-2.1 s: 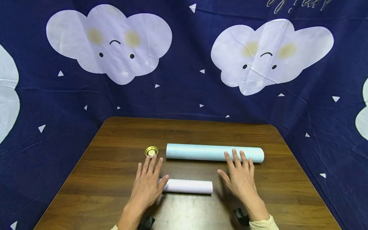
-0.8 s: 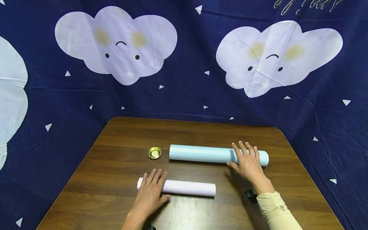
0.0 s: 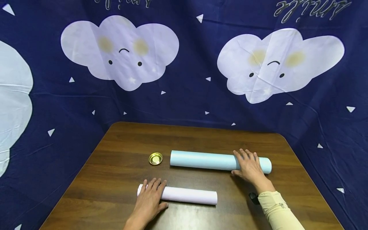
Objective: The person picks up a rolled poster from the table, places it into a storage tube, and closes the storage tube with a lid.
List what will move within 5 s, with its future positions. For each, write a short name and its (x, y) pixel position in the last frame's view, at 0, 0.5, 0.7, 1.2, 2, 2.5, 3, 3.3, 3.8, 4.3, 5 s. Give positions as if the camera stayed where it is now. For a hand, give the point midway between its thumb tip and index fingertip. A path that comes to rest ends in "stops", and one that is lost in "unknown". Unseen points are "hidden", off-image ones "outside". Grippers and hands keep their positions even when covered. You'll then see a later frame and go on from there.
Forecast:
rolled white poster: (177, 194) (177, 194) (177, 194) (177, 194) (177, 194) (178, 194) (178, 194) (178, 192) (176, 190) (173, 188) (169, 184)
light blue storage tube: (221, 162) (221, 162) (221, 162) (221, 162) (221, 162) (221, 161) (221, 161) (221, 161) (225, 161) (228, 161) (234, 160)
left hand: (167, 193) (167, 193) (166, 193) (164, 194) (164, 195) (165, 195) (164, 195) (164, 193) (162, 191) (160, 190) (155, 185)
right hand: (234, 162) (233, 163) (233, 163) (233, 163) (234, 164) (234, 163) (234, 163) (234, 163) (237, 163) (242, 163) (248, 162)

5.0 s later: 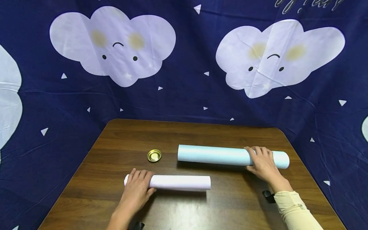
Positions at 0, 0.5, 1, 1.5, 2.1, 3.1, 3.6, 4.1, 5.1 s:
rolled white poster: (168, 182) (165, 179) (161, 178) (156, 175) (150, 173) (139, 166) (136, 162) (139, 158) (148, 155)
light blue storage tube: (233, 157) (236, 156) (240, 156) (244, 156) (248, 157) (254, 157) (254, 157) (253, 159) (250, 160)
left hand: (154, 183) (151, 181) (148, 179) (143, 176) (137, 174) (127, 168) (124, 164) (127, 160) (134, 157)
right hand: (247, 158) (250, 157) (254, 157) (257, 157) (263, 158) (269, 159) (269, 160) (270, 160) (266, 161)

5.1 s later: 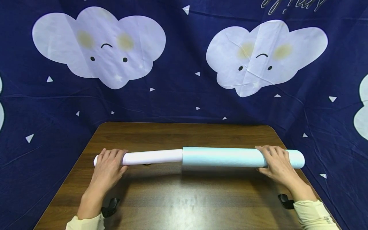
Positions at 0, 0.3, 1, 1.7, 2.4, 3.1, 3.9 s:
rolled white poster: (140, 158) (142, 158) (149, 157) (156, 157) (163, 156) (169, 157) (166, 157)
light blue storage tube: (243, 158) (242, 158) (239, 158) (236, 157) (233, 157) (232, 157) (229, 157)
left hand: (126, 160) (127, 160) (134, 159) (141, 158) (147, 157) (154, 157) (159, 158)

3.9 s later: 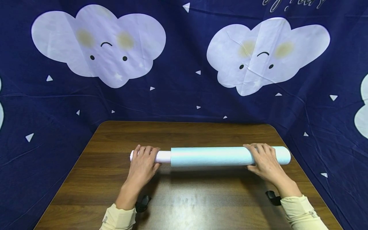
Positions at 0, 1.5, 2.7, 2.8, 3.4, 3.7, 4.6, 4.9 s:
rolled white poster: (167, 157) (167, 158) (166, 158) (165, 158) (163, 159) stops
left hand: (159, 157) (167, 158) (166, 159) (166, 160) (156, 159) (152, 159) (141, 160) (142, 160)

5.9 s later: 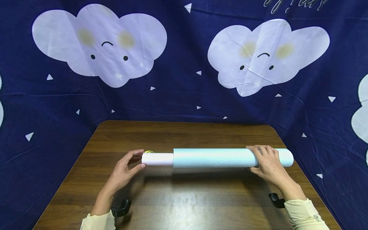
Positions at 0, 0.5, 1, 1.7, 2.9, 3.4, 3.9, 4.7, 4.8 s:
rolled white poster: (160, 159) (160, 159) (160, 159) (162, 159) (167, 160) (170, 160) hidden hidden hidden
left hand: (144, 159) (145, 159) (146, 159) (149, 158) (164, 160) (169, 159) (171, 160) stops

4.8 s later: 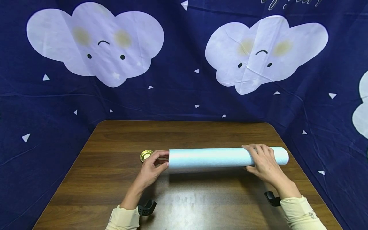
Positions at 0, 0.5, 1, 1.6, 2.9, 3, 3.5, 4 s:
left hand: (170, 159) (169, 159) (166, 158) (160, 157) (152, 153) stops

